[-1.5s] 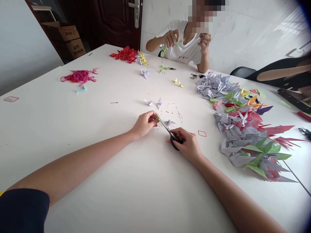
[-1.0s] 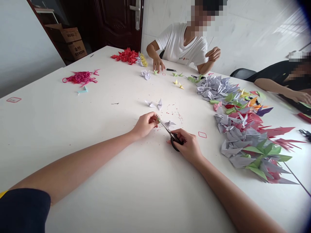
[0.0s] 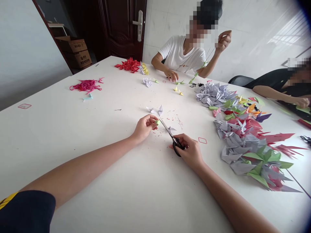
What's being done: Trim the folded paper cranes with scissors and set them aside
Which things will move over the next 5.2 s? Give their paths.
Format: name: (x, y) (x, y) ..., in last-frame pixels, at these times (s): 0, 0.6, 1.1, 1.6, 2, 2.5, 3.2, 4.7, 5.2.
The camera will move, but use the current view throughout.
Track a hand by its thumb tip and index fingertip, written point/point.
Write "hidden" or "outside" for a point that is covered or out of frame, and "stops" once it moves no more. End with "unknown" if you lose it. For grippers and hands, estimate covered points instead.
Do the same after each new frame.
black-handled scissors: (173, 138) (171, 139) (171, 139) (171, 140) (171, 140) (176, 134) (171, 139) (187, 126) (185, 115)
small green paper crane: (158, 122) (156, 119) (155, 121) (155, 121) (154, 121) (154, 121) (155, 122) (172, 106) (172, 107)
left hand: (158, 124)/(157, 121) (155, 123)/(156, 118) (153, 124)/(156, 120) (155, 122)/(155, 120) (156, 123)/(154, 122) (154, 124)/(153, 122) (151, 126)/(153, 123) (150, 117)/(152, 119) (150, 118)/(152, 119)
right hand: (172, 145)/(174, 140) (172, 146)/(172, 141) (175, 146)/(172, 142) (176, 146)/(172, 141) (176, 146)/(172, 141) (179, 142)/(178, 139) (173, 146)/(172, 141) (183, 130)/(189, 130) (181, 118)/(188, 118)

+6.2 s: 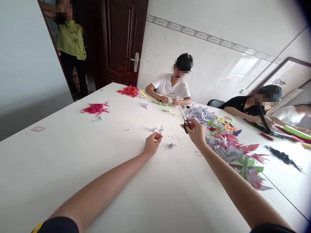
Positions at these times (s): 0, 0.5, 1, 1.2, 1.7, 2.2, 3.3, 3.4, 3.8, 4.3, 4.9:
black-handled scissors: (185, 121) (190, 147) (186, 150) (185, 151) (187, 151) (179, 156) (181, 155) stops
small lavender paper crane: (172, 146) (172, 146) (165, 145) (164, 146) (160, 137) (161, 139) (162, 140) stops
left hand: (161, 138)/(162, 138) (174, 156)/(176, 145) (166, 145)/(169, 147) (164, 145)/(167, 148) (164, 141)/(162, 140) (164, 141)/(163, 140) (164, 141)/(165, 141) (164, 141)/(165, 141) (163, 142)/(164, 142) stops
right hand: (181, 123)/(185, 122) (188, 151)/(189, 149) (187, 155)/(186, 152) (186, 156)/(185, 152) (187, 157)/(186, 153) (183, 162)/(179, 157) stops

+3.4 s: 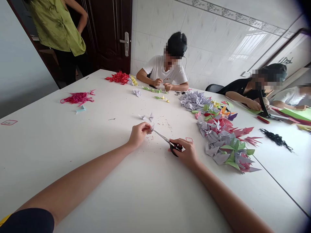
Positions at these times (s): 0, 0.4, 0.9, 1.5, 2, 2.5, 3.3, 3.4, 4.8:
small lavender paper crane: (151, 129) (151, 129) (152, 129) (152, 129) (155, 132) stops
left hand: (150, 130)/(151, 130) (150, 131)/(151, 130) (149, 131)/(151, 131) (149, 131)/(151, 131) (155, 133)/(155, 122) (156, 134)/(155, 122) stops
right hand: (172, 148)/(169, 143) (171, 148)/(169, 143) (172, 148)/(170, 144) (171, 149)/(169, 144) (167, 149)/(167, 145) stops

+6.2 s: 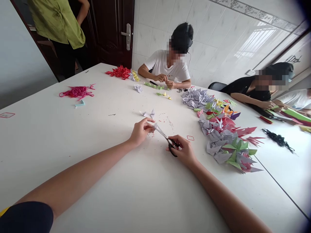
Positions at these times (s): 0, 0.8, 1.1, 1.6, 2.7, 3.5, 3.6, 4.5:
left hand: (156, 128)/(154, 123) (154, 127)/(152, 127) (154, 128)/(152, 127) (154, 127)/(152, 127) (150, 127)/(150, 128) (151, 129)/(150, 130) (151, 129)/(149, 130) (151, 127)/(156, 125)
right hand: (168, 147)/(169, 140) (172, 147)/(170, 142) (172, 147)/(170, 142) (173, 148)/(169, 142) (168, 148)/(167, 144) (174, 146)/(170, 143) (174, 144)/(171, 142) (174, 143)/(173, 138)

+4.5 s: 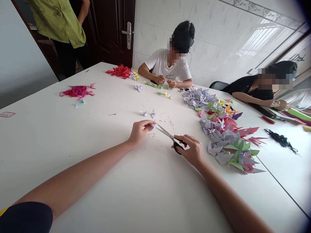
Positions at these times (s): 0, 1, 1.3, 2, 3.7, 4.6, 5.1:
black-handled scissors: (173, 138) (174, 113) (173, 117) (168, 130) (172, 107) (165, 121) (167, 133)
small lavender paper crane: (152, 126) (164, 100) (160, 104) (149, 117) (161, 97) stops
small lavender paper crane: (153, 114) (153, 114) (153, 114) (153, 114) (153, 114) (153, 114) (151, 121)
left hand: (152, 126)/(156, 124) (146, 121)/(149, 119) (145, 123)/(149, 120) (150, 121)/(149, 115) (144, 118)/(146, 119) (144, 120)/(146, 120) (154, 124)/(150, 119)
right hand: (175, 143)/(174, 138) (170, 114)/(175, 116) unknown

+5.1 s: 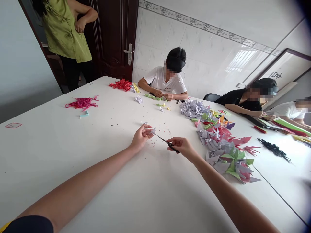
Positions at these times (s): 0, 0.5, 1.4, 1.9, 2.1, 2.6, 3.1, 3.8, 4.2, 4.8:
black-handled scissors: (168, 143) (169, 142) (165, 146) (164, 146) stops
right hand: (167, 146)/(165, 143) (168, 146)/(168, 142) (169, 152)/(165, 146) (169, 152)/(165, 146) (168, 152)/(164, 147) (166, 152)/(164, 147) (166, 152)/(164, 147) (166, 153)/(164, 148) (163, 153)/(164, 149) (163, 153)/(164, 149)

